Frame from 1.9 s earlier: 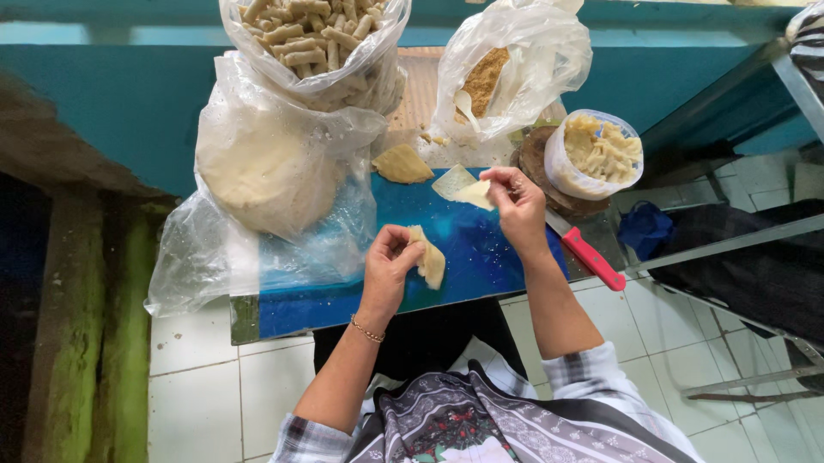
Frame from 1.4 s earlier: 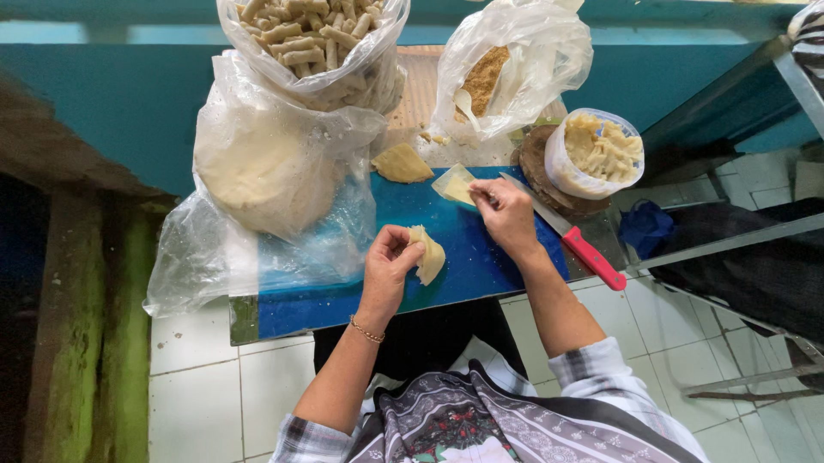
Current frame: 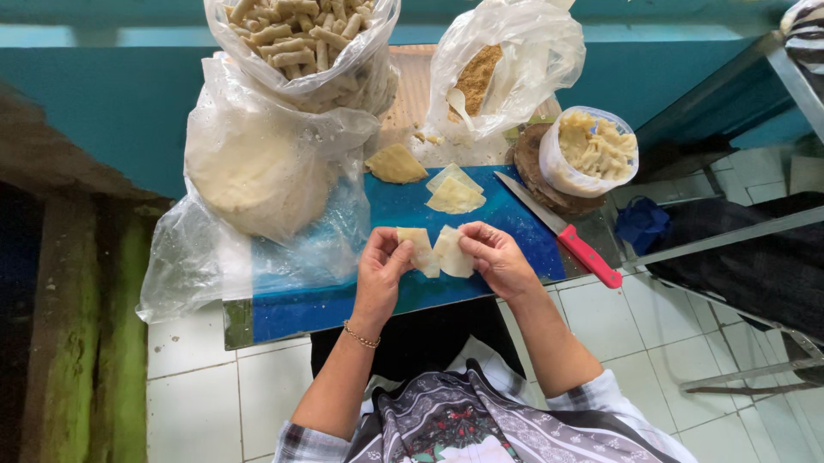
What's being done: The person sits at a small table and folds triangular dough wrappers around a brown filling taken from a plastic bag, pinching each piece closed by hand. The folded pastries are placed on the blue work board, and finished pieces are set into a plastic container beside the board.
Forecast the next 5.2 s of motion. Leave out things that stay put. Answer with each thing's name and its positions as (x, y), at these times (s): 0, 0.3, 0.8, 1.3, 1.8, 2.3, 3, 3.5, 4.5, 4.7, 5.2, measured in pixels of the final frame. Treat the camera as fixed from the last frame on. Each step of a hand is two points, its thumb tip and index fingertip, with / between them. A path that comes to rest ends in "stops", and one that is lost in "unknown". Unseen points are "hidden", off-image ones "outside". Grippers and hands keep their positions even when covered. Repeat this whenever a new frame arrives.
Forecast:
pale yellow triangular dough wrapper: (452, 252) (440, 229) (454, 229) (466, 229) (477, 229) (448, 217) (451, 224) (457, 217) stops
thin lacy dough wrapper: hidden hidden hidden hidden hidden hidden hidden hidden (493, 200) (454, 235) (458, 237)
pale yellow triangular dough wrapper: (416, 250) (428, 259) (429, 264) (430, 267) (413, 264) (413, 265) (415, 265) (418, 267) (419, 264) stops
left hand: (410, 245)/(407, 240) (421, 248)/(413, 238) (428, 252)/(420, 247) (427, 256)/(418, 252) (401, 248)/(393, 244) (404, 251)/(397, 244) (407, 252)/(400, 247) (411, 254)/(403, 249) (411, 253)/(407, 249) stops
right hand: (464, 239)/(460, 233) (454, 239)/(458, 235) (436, 261)/(438, 250) (443, 256)/(438, 253) (503, 222)/(498, 218) (443, 232)/(450, 227) (469, 219)/(477, 216) (465, 218)/(469, 210) (498, 220)/(492, 209) (466, 254)/(457, 239) (464, 253)/(465, 237)

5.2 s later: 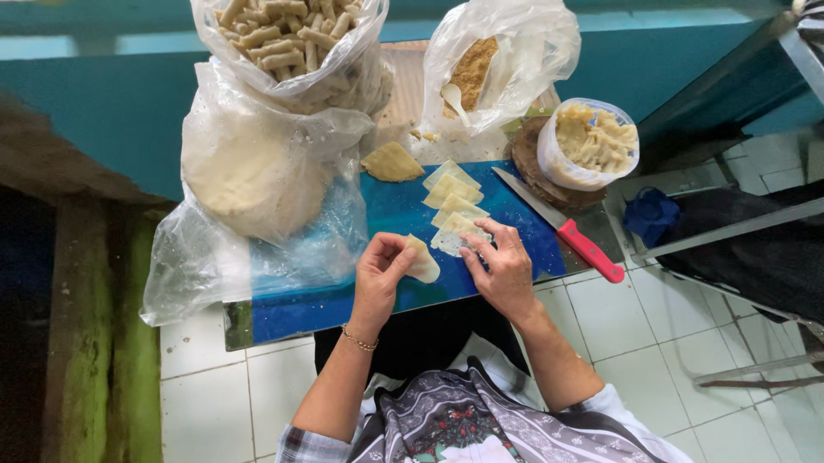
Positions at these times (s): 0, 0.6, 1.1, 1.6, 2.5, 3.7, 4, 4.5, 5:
pale yellow triangular dough wrapper: (421, 261) (462, 277) (466, 269) (457, 256) (465, 253) stops
white plastic spoon: (455, 100) (455, 100) (455, 100) (455, 100) hidden (474, 217) (472, 240) (468, 242) (496, 109)
left hand: (412, 251)/(409, 248) (448, 281)/(438, 248) (453, 278)/(450, 273) (445, 266)/(439, 265) (447, 260)/(442, 261) (437, 252)/(438, 242) (450, 264)/(458, 245) (456, 273)/(464, 251) (437, 263)/(439, 252)
right hand: (462, 252)/(463, 235) (473, 267)/(470, 260) (466, 258)/(470, 252) (456, 240)/(462, 232) (483, 85)/(489, 88) (493, 215)/(493, 215) (483, 239)/(488, 238) (483, 245)/(488, 242) (521, 119)/(522, 125)

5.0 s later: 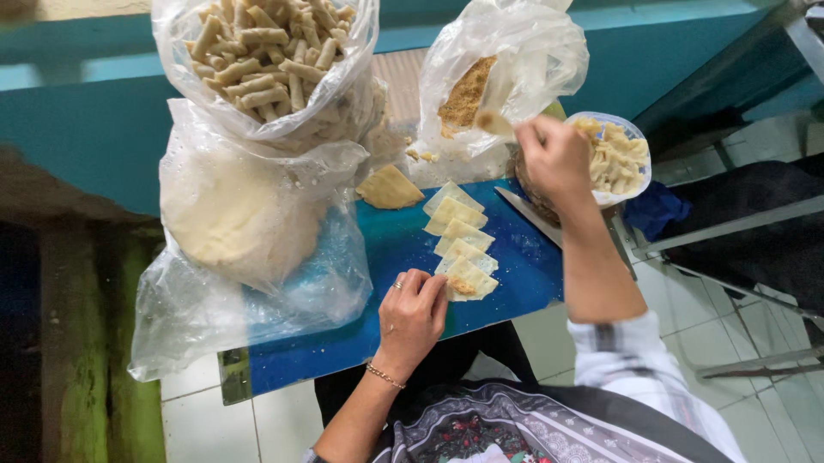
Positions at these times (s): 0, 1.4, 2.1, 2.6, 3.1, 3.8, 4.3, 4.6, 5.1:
pale yellow triangular dough wrapper: (469, 282) (462, 300) (462, 296) (464, 309) stops
white plastic spoon: (497, 125) (458, 107) stops
left hand: (441, 290)/(442, 280) (448, 313)/(446, 309) (455, 318)/(456, 307) (459, 325)/(454, 322) (454, 317)/(449, 319) (458, 315)/(452, 315) (454, 309)/(453, 309) (456, 314)/(457, 314) (445, 311)/(457, 302)
right hand: (522, 131)/(523, 137) (476, 298)/(483, 291) (465, 329)/(466, 304) (469, 322)/(474, 315) (467, 326)/(460, 311) (469, 321)/(471, 315) (470, 317)/(466, 307) (467, 307)/(471, 300) (469, 306)/(469, 295)

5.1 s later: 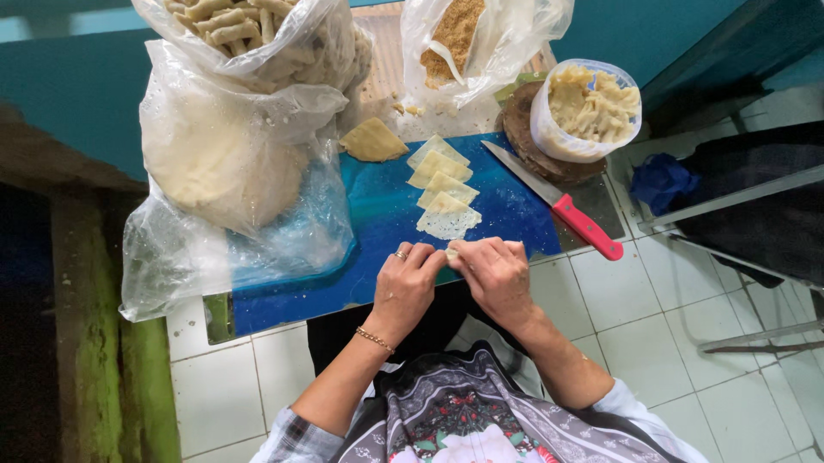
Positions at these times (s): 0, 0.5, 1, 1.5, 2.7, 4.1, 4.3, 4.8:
thin lacy dough wrapper: (448, 220) (448, 220) (448, 220) (448, 220) (448, 220) (448, 215) (448, 215) (448, 240)
pale yellow triangular dough wrapper: (452, 257) (447, 258) (404, 196) hidden hidden hidden hidden hidden
white plastic spoon: (443, 55) (443, 55) (443, 55) hidden (460, 210) (445, 54) stops
left hand: (431, 266)/(443, 257) (441, 261)/(442, 247) (393, 208)/(378, 223) (286, 78)/(280, 49) (434, 236)/(449, 217) (428, 223)/(420, 221) (427, 220)/(420, 220) (427, 251)/(421, 248)
right hand: (455, 260)/(454, 248) (459, 266)/(453, 247) (470, 112)/(475, 110) (457, 43)/(459, 51) (484, 215)/(480, 204) (468, 214)/(476, 211) (465, 216)/(472, 210) (469, 241)/(471, 233)

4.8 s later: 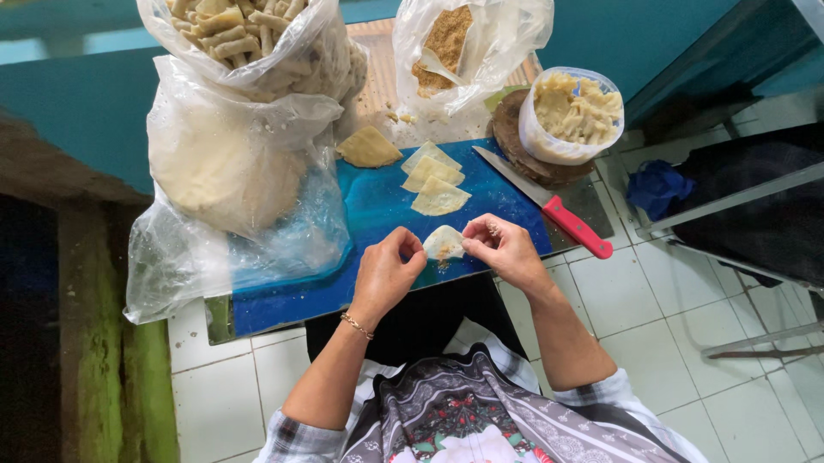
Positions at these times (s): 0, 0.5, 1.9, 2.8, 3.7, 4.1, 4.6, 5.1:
thin lacy dough wrapper: (443, 243) (439, 236) (414, 252) (400, 245) stops
left hand: (422, 254)/(417, 252) (421, 242)/(414, 240) (388, 237)/(390, 231) (379, 271)/(377, 262) stops
right hand: (464, 244)/(466, 237) (458, 227)/(464, 217) (474, 241)/(455, 226) (455, 252)/(445, 247) (434, 233)/(423, 226) (446, 259)/(438, 250) (459, 259)/(448, 252) (424, 235)/(416, 230)

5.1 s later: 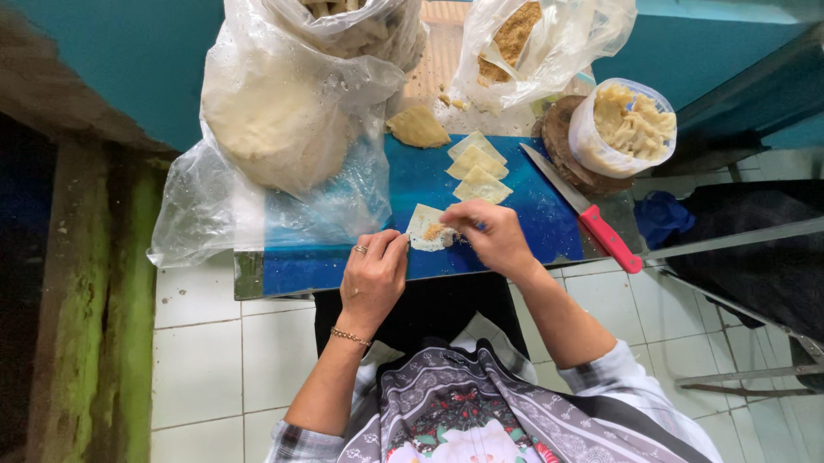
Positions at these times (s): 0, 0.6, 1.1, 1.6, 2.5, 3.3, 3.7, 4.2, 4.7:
left hand: (404, 251)/(404, 237) (408, 243)/(402, 231) (404, 242)/(401, 232) (407, 239)/(401, 233) (421, 239)/(419, 230) (428, 245)/(427, 240) (425, 253)/(426, 239) (427, 231)/(424, 229) (425, 231)/(424, 226)
right hand: (454, 224)/(447, 218) (492, 219)/(491, 213) (487, 244)/(487, 235) (472, 233)/(471, 228) (447, 227)/(448, 219) (440, 251)/(437, 228) (440, 249)/(436, 232) (432, 228)/(433, 222) (432, 231)/(431, 222)

